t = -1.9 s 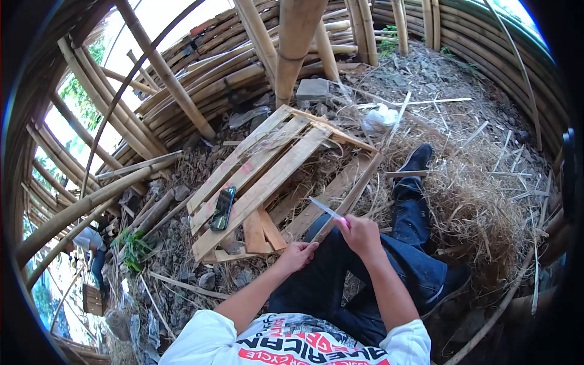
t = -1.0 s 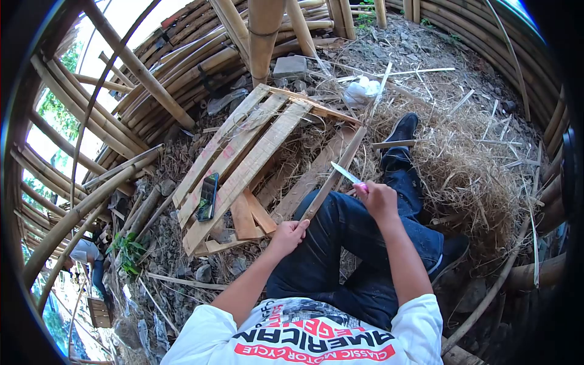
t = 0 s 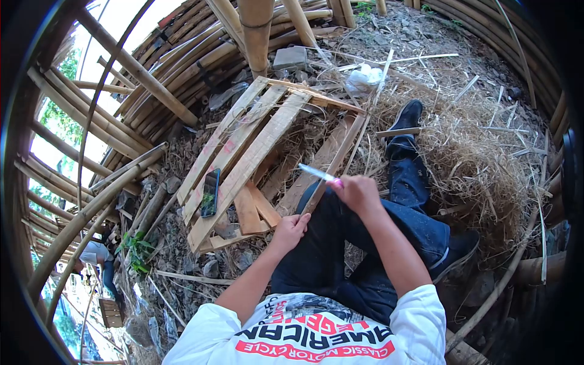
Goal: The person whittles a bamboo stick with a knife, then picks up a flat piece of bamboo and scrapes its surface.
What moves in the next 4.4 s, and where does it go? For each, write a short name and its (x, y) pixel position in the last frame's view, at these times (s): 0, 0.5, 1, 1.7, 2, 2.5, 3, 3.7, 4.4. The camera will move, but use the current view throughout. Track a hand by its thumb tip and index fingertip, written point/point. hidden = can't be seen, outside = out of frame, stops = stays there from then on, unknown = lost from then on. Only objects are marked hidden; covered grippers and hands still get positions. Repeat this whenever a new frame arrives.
knife with pink handle: (326, 177) (352, 161) (365, 153) (350, 164) (365, 152) (336, 168) (324, 178) (350, 155) (353, 154)
flat bamboo stick: (333, 169) (334, 169) (339, 171) (341, 176) (339, 179) (339, 176) stops
right hand: (328, 181)/(345, 185) (355, 167)/(369, 175) (368, 157)/(380, 167) (352, 167)/(367, 174) (369, 157)/(380, 166) (339, 174)/(352, 178) (329, 182)/(344, 187) (355, 159)/(367, 168) (356, 159)/(370, 167)

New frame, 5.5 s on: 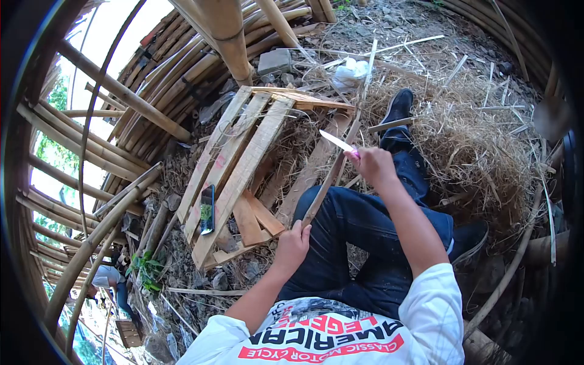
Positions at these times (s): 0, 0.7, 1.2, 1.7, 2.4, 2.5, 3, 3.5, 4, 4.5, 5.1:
knife with pink handle: (345, 146) (352, 136) (346, 145) (339, 161) (340, 164) (341, 165) (342, 168) (318, 207) (317, 198) stops
right hand: (345, 152)/(360, 159) (354, 139)/(369, 149) (352, 150)/(367, 154) (342, 166)/(358, 171) (396, 141)/(392, 155) (377, 149)/(376, 160) (347, 176)/(358, 179) (324, 212)/(342, 212) (323, 200)/(340, 202) (321, 197)/(336, 200) (319, 201)/(335, 203)

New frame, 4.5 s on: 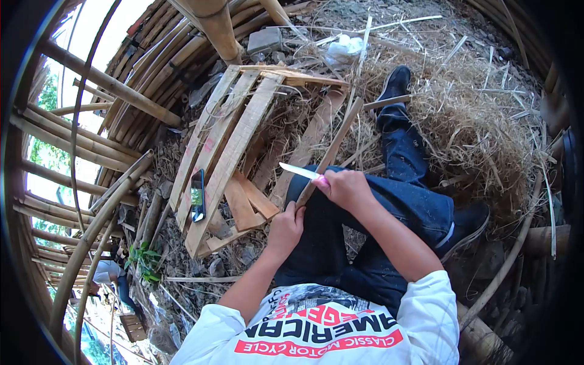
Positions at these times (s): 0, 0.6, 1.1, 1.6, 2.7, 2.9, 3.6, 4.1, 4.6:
knife with pink handle: (309, 174) (307, 177) (344, 125) (306, 177) (307, 175) (337, 148) (310, 174) (312, 177) (325, 164)
right hand: (315, 178)/(331, 181) (313, 182)/(330, 184) (350, 131)/(362, 141) (312, 182)/(331, 183) (314, 178)/(333, 181) (342, 154)/(358, 161) (315, 178)/(334, 181) (330, 178)/(338, 180) (345, 162)/(351, 166)

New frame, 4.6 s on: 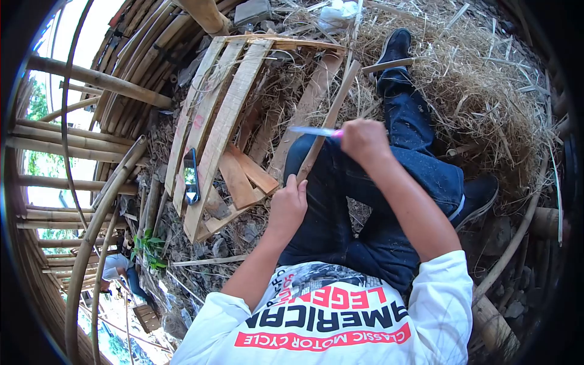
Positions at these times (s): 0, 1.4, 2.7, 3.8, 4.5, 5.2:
knife with pink handle: (324, 132) (327, 107) (344, 91) (353, 101) (326, 109) (336, 121)
flat bamboo stick: (328, 125) (328, 123) (332, 123) (313, 123) (328, 122) (331, 123)
right hand: (346, 129)/(353, 133) (350, 111)/(355, 116) (367, 93)/(370, 97) (347, 104)/(353, 106) (342, 110)/(348, 121) (348, 118)/(354, 128)

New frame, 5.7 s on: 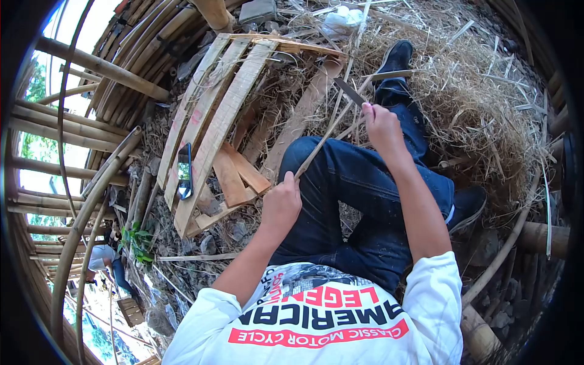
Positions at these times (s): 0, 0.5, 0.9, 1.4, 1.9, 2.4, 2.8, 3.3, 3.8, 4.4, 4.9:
knife with pink handle: (356, 98) (339, 121) (337, 120) (329, 143) (322, 152) (323, 149) (324, 149) (313, 143) (309, 142) (316, 143) (310, 136)
flat bamboo stick: (332, 129) (327, 128) (328, 130) (329, 127) (330, 133) (327, 129) (328, 127) (323, 125) (323, 125) (319, 129) (318, 127)
right hand: (366, 102)/(369, 114) (349, 123)/(351, 135) (346, 124)/(348, 137) (328, 141)/(336, 146) (330, 157)/(342, 160) (332, 154)/(344, 159) (334, 155)/(346, 159) (327, 148)/(338, 153) (323, 146)/(334, 152) (328, 147)/(340, 154) (324, 139)/(334, 145)

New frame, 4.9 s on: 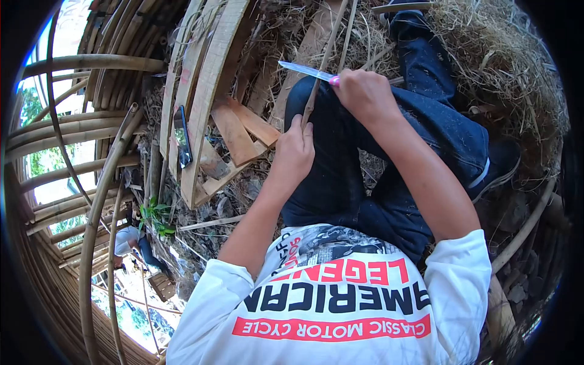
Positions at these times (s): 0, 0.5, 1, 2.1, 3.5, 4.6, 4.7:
knife with pink handle: (317, 74) (320, 73) (332, 71) (333, 65) (321, 59) (327, 57) (322, 57)
right hand: (334, 76)/(348, 83) (342, 76)/(353, 83) (349, 76)/(362, 83) (348, 66)/(363, 68) (345, 64)/(352, 66) (350, 58)/(358, 62) (347, 57)/(355, 60)

